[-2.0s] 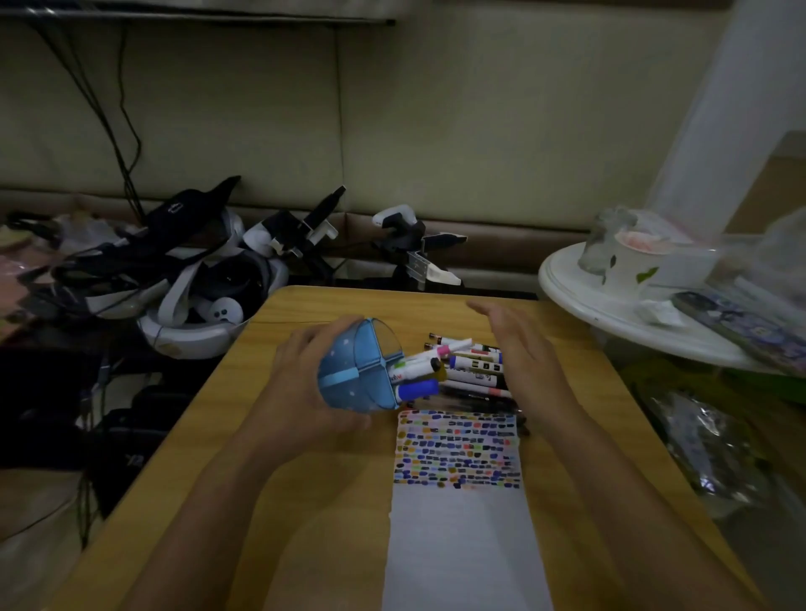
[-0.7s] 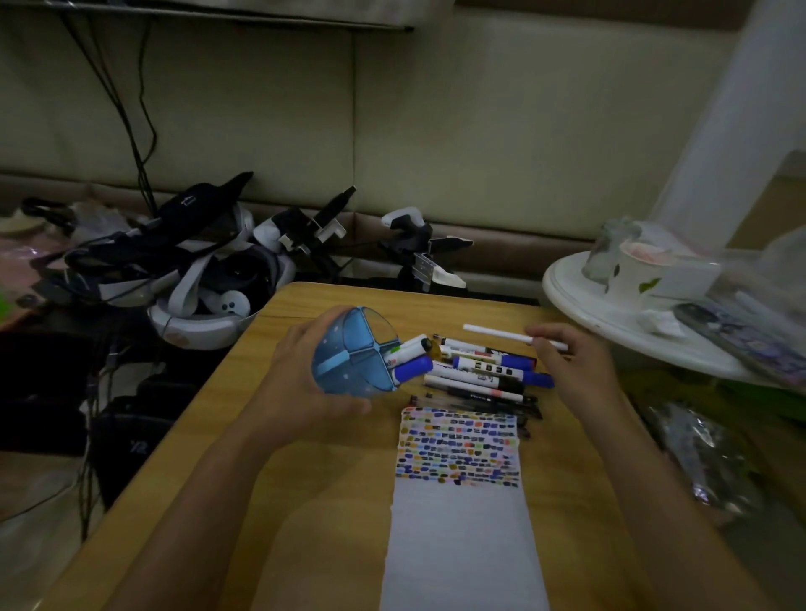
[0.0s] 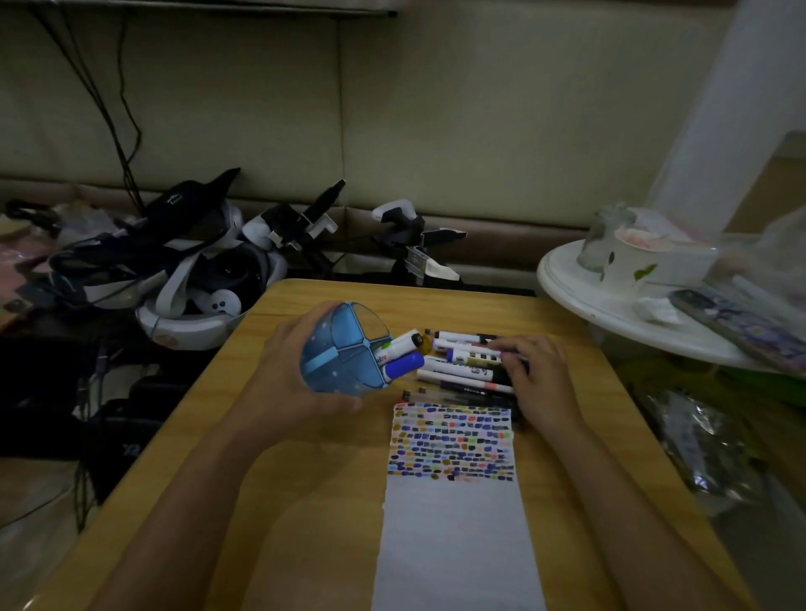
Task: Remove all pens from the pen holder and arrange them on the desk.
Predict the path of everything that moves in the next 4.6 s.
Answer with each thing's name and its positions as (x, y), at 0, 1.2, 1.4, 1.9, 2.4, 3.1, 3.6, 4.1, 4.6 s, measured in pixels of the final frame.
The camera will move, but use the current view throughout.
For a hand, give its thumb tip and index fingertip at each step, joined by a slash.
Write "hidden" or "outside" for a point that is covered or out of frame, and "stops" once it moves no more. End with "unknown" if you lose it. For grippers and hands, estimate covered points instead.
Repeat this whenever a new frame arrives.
blue translucent pen holder: (343, 352) (363, 360) (362, 361) (360, 358) (355, 347) (316, 353) stops
lined paper with color blocks: (455, 501) (455, 501) (455, 501) (455, 501) (455, 501) (455, 501) (455, 501) (456, 520) (455, 528)
blue-capped marker with gold label: (394, 369) (414, 380) (414, 380) (423, 376) (461, 353) (488, 358) (480, 425) stops
white marker with green band: (392, 349) (413, 363) (413, 364) (422, 360) (468, 332) (488, 344) (472, 354) stops
left hand: (366, 405)/(339, 304) (373, 414)/(363, 309) (372, 417)/(363, 311) (372, 413)/(361, 309) (372, 402)/(349, 304) (352, 369)/(277, 297) (444, 423)/(448, 364) (457, 461)/(459, 395) (457, 468)/(460, 399)
right hand: (506, 353)/(491, 343) (399, 369)/(403, 345) (399, 368)/(399, 348) (412, 361)/(415, 349) (491, 327)/(487, 320) (507, 344)/(505, 332) (492, 358)/(495, 324) (498, 354)/(493, 337) (510, 350)/(499, 336)

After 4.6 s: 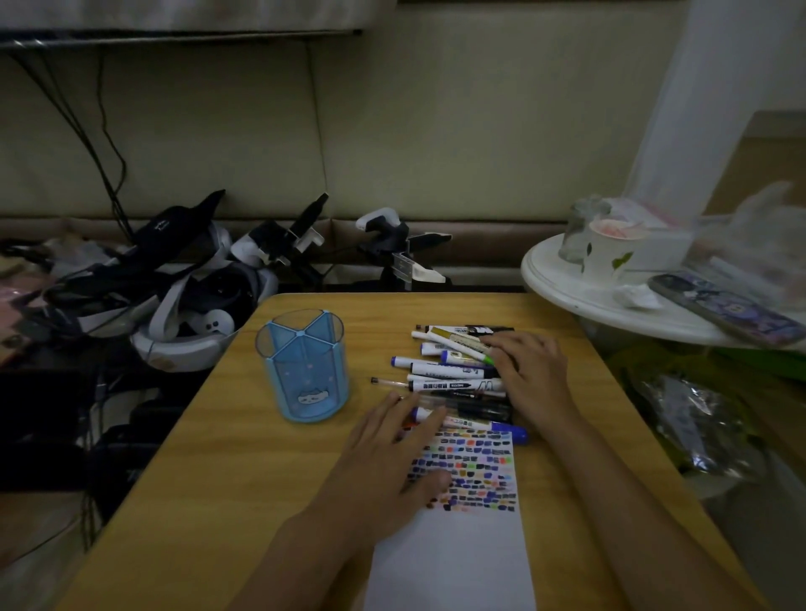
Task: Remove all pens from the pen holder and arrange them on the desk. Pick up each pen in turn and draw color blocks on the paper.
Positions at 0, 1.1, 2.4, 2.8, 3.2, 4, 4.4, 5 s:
lined paper with color blocks: (450, 525) (451, 529) (464, 592) (454, 585) (453, 585) (458, 572) stops
red and white marker: hidden hidden (438, 444) (449, 456) (458, 455) (468, 456) (504, 491) (562, 474)
left hand: (448, 466)/(447, 399) (437, 461)/(441, 399) (427, 545)/(427, 468) (425, 505)/(427, 478) (424, 502)/(427, 473) (434, 458)/(433, 438) (478, 491)/(467, 488) (439, 500)/(433, 446)
right hand: (496, 347)/(485, 334) (507, 344)/(494, 331) (495, 453)/(489, 438) (486, 466)/(484, 450) (495, 469)/(491, 450) (512, 455)/(505, 440) (482, 471)/(478, 521) (532, 439)/(502, 461)

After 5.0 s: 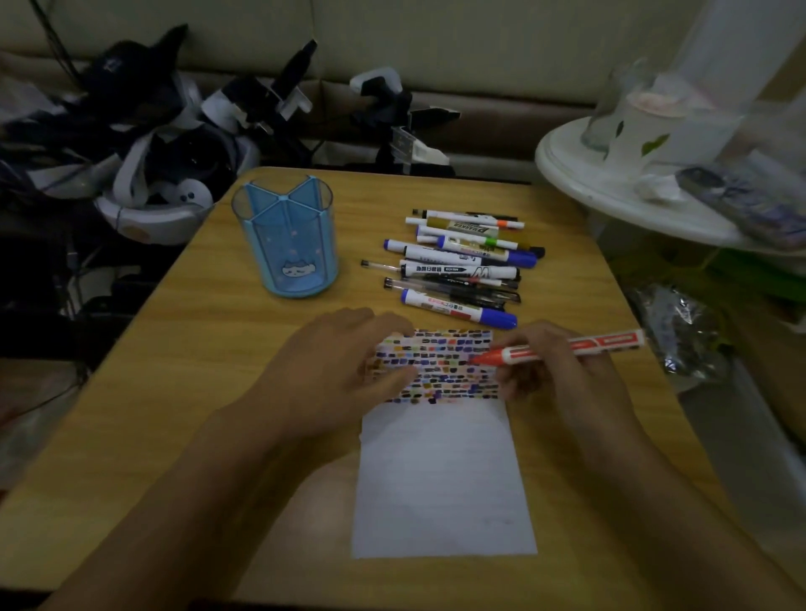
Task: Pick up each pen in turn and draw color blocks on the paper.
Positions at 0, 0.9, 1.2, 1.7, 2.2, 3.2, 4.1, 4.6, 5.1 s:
red and white marker: (557, 348) (536, 377) (531, 379) (531, 378) (537, 377) (548, 359) (507, 353) (489, 361) (448, 358)
left hand: (426, 370)/(424, 323) (427, 427)/(423, 342) (428, 426)/(424, 342) (428, 425)/(425, 342) (427, 426)/(425, 344) (420, 369)/(413, 309) (440, 380)/(449, 354) (444, 382)/(453, 356) (435, 380)/(440, 334)
right hand: (527, 319)/(493, 339) (478, 390)/(477, 383) (472, 396)/(471, 387) (474, 394)/(474, 388) (476, 395)/(475, 388) (482, 366)/(493, 356) (467, 347)/(461, 345) (448, 364)/(449, 359) (472, 348)/(466, 347)

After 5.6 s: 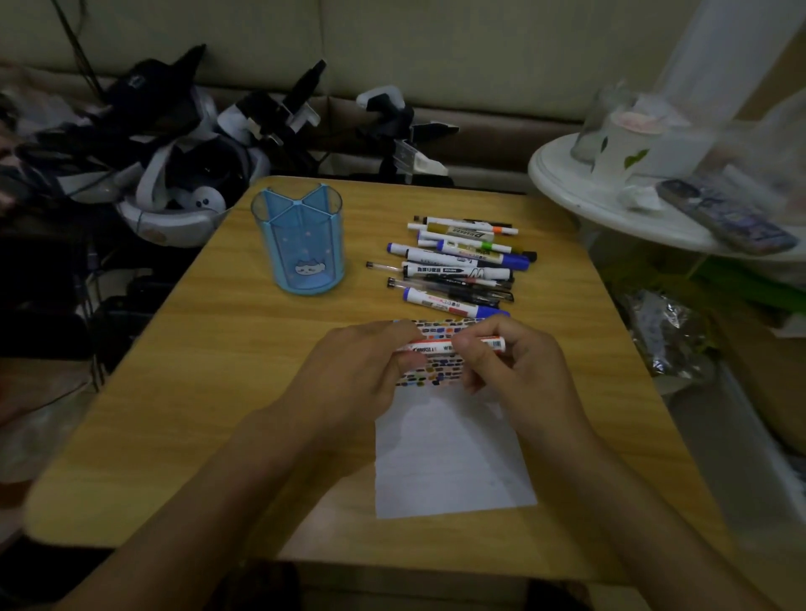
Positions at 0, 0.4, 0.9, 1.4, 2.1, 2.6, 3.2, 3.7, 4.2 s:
red and white marker: (437, 346) (333, 349) outside outside outside hidden hidden hidden hidden
blue-capped marker with gold label: (456, 305) (456, 305) (456, 305) (456, 305) (456, 305) (456, 305) (460, 309) (457, 324) (466, 339)
left hand: (421, 349)/(426, 335) (306, 356)/(318, 339) outside outside (21, 400)/(40, 380) (428, 306)/(434, 277) (452, 308)/(454, 289) (455, 347)/(447, 324) (450, 359)/(458, 320)
right hand: (461, 338)/(453, 344) (373, 384)/(368, 336) (241, 453)/(215, 431) (125, 434)/(108, 417) (238, 401)/(222, 385) (463, 376)/(457, 342) (477, 382)/(474, 338) (436, 362)/(437, 302) (448, 315)/(431, 337)

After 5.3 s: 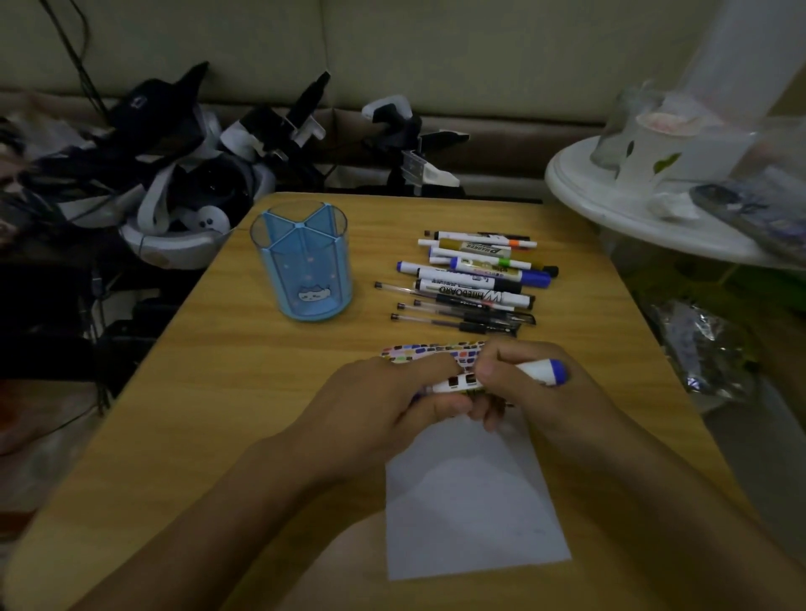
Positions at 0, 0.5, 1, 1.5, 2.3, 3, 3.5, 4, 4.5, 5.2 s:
blue-capped marker with gold label: (491, 378) (547, 353) (544, 387) (548, 388) (542, 393) (542, 391) (540, 392) (543, 391) (545, 392) (575, 366)
left hand: (471, 402)/(467, 398) (434, 452)/(434, 350) (427, 463)/(424, 358) (427, 465)/(430, 361) (427, 465)/(429, 361) (427, 467)/(430, 363) (427, 469)/(430, 363) (425, 468)/(429, 363) (426, 466)/(430, 362) (429, 440)/(430, 352)
right hand: (466, 353)/(467, 388) (541, 327)/(503, 339) (500, 396)/(504, 392) (506, 398)/(504, 397) (497, 403)/(496, 401) (498, 402)/(496, 400) (493, 403)/(492, 401) (496, 403)/(496, 404) (497, 405)/(498, 405) (526, 367)/(534, 358)

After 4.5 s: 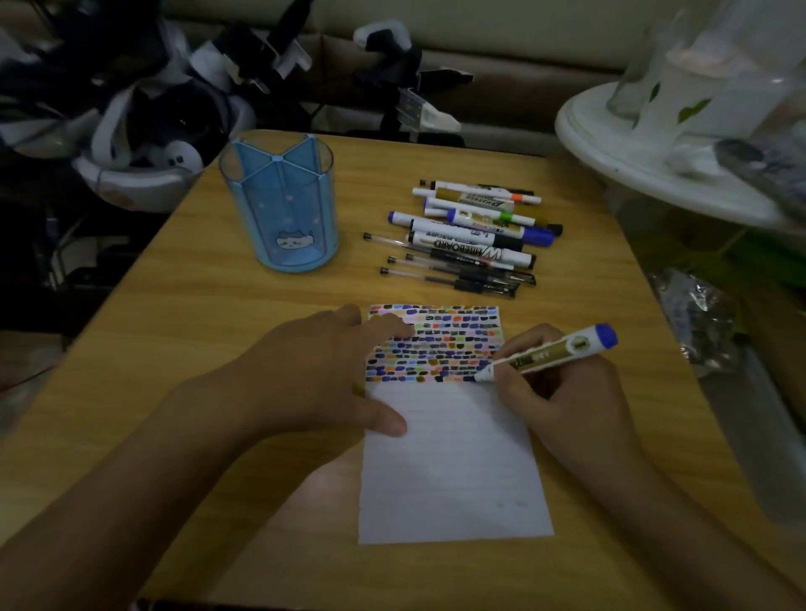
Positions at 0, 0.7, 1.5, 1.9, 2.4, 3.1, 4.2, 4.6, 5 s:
blue-capped marker with gold label: (547, 354) (582, 326) (566, 322) (555, 333) (520, 332) (484, 325) (438, 334) (321, 310) (322, 311)
left hand: (414, 429)/(422, 320) (418, 402)/(422, 308) (466, 340)/(475, 317) (471, 341)/(489, 316) (467, 346)/(490, 318) (466, 337)/(465, 323) (420, 360)/(439, 321) (344, 307)/(335, 295) (346, 307)/(340, 299)
right hand: (492, 367)/(495, 367) (528, 327)/(537, 317) (550, 324)/(530, 312) (528, 327)/(520, 319) (514, 343)/(494, 319) (535, 318)/(505, 309) (479, 320)/(460, 303) (445, 362)/(442, 316) (453, 337)/(452, 303)

